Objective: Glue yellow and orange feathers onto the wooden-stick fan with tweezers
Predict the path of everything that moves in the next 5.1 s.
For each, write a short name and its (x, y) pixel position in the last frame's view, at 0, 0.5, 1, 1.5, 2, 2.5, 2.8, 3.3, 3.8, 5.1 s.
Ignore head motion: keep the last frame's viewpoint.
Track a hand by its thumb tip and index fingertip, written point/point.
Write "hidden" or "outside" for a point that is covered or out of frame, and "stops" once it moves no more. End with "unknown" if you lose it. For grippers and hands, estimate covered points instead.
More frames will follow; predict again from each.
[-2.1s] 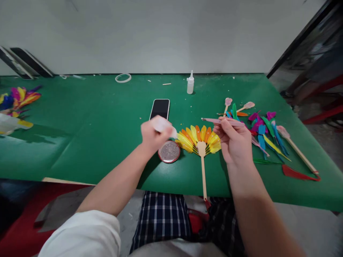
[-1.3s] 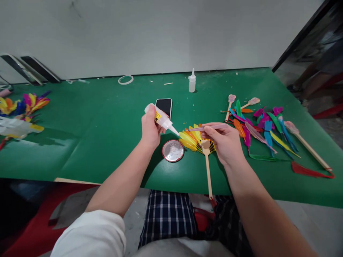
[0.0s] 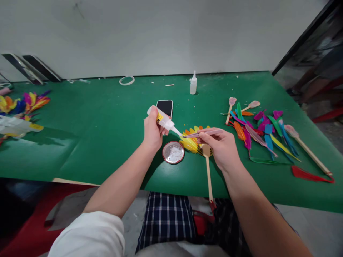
white glue bottle with yellow label: (163, 119) (163, 119) (163, 119) (164, 119) (164, 119) (164, 119) (165, 120) (166, 120) (166, 111) (177, 110)
pink tweezers: (204, 133) (204, 133) (204, 133) (204, 133) (204, 133) (205, 133) (206, 132) (207, 132) (207, 131) (212, 130)
left hand: (147, 104)/(168, 119) (150, 104)/(169, 120) (152, 104)/(169, 121) (153, 104)/(169, 121) (156, 105)/(170, 120) (157, 105)/(170, 120) (159, 105)/(172, 121) (159, 103)/(173, 120) (155, 105)/(167, 112) (181, 118)/(178, 109)
right hand: (199, 133)/(202, 135) (199, 133)/(202, 135) (198, 133)/(201, 135) (199, 133)/(201, 134) (199, 133)/(202, 134) (200, 132)/(202, 132) (201, 131)/(203, 131) (202, 131)/(204, 130) (203, 131)/(204, 130) (205, 129)/(204, 129)

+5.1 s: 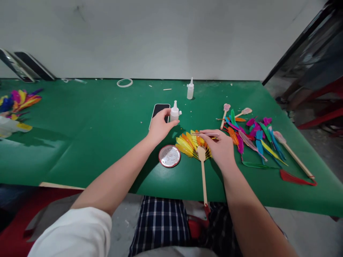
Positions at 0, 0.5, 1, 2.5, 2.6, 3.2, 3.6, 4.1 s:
pink tweezers: (207, 135) (205, 137) (202, 137) (200, 142) stops
left hand: (178, 122)/(175, 113) (178, 123)/(175, 114) (175, 125)/(169, 104) (175, 135)/(185, 139) stops
right hand: (201, 134)/(199, 133) (200, 138)/(196, 136) (203, 140)/(197, 135) (201, 142)/(195, 140) stops

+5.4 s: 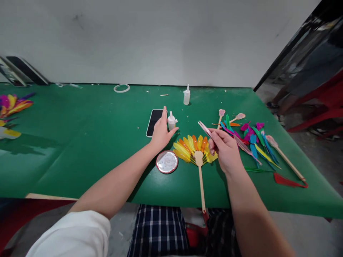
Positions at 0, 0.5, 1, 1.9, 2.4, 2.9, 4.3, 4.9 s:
pink tweezers: (208, 132) (205, 135) (210, 138) (193, 148) (192, 149) (186, 151) (174, 155) (173, 155)
left hand: (177, 129)/(164, 107) (172, 124)/(157, 104) (168, 121)/(172, 120) (172, 124)/(175, 124) (175, 130)/(177, 121) (175, 128)/(179, 123) stops
right hand: (211, 133)/(205, 131) (209, 134)/(205, 132) (217, 129)/(211, 133) (187, 149)/(189, 146) (182, 151)/(181, 147) (179, 153)/(177, 151) (174, 161)/(169, 161) (172, 162)/(169, 163)

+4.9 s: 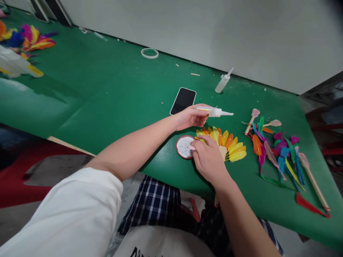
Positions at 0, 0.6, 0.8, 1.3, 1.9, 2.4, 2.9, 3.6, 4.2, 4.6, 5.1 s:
pink tweezers: (197, 141) (197, 142) (202, 142) (219, 139) (196, 143) (191, 143) (199, 143) (195, 139) stops
right hand: (195, 149)/(190, 149) (190, 151)/(190, 150) (197, 152)/(192, 149) (213, 138)/(205, 138) (196, 143)/(193, 144) (194, 143)/(193, 145) (196, 144)/(191, 141) (194, 141)/(192, 143) (194, 142)/(188, 139) stops

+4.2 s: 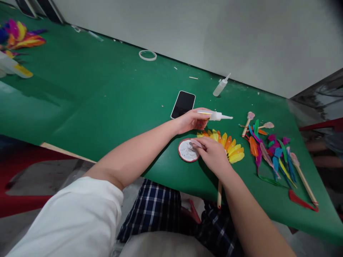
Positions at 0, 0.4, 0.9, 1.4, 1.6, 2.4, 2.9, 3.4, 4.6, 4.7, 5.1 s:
pink tweezers: (196, 144) (196, 144) (196, 144) (225, 137) (219, 143) (206, 147) (206, 147) (203, 148) (202, 148) (202, 148) (208, 146)
right hand: (196, 145)/(189, 142) (194, 146)/(188, 142) (196, 145)/(190, 142) (219, 139)/(210, 141) (214, 142)/(209, 141) (199, 147)/(196, 141) (198, 147)/(198, 144) (196, 148)/(194, 145) (195, 148)/(193, 146) (196, 148)/(194, 146) (201, 145)/(200, 144)

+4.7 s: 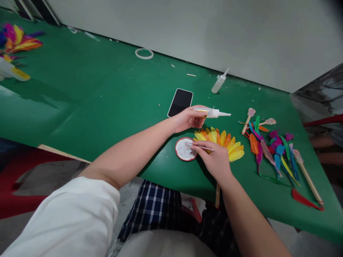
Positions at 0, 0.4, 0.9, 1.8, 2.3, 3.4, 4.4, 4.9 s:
white glue bottle with yellow label: (209, 113) (208, 113) (205, 110) (276, 42) (274, 62) (278, 67) (281, 66) (279, 68)
pink tweezers: (199, 146) (205, 144) (226, 139) (304, 144) (312, 148) (302, 147) stops
left hand: (207, 113)/(210, 111) (208, 114)/(212, 111) (205, 104)/(204, 112) unknown
right hand: (193, 146)/(191, 145) (198, 144)/(197, 142) (223, 137)/(220, 136) (304, 139)/(295, 137) (307, 145)/(299, 141) (295, 140)/(290, 139) (291, 140)/(286, 139) (290, 140)/(286, 138)

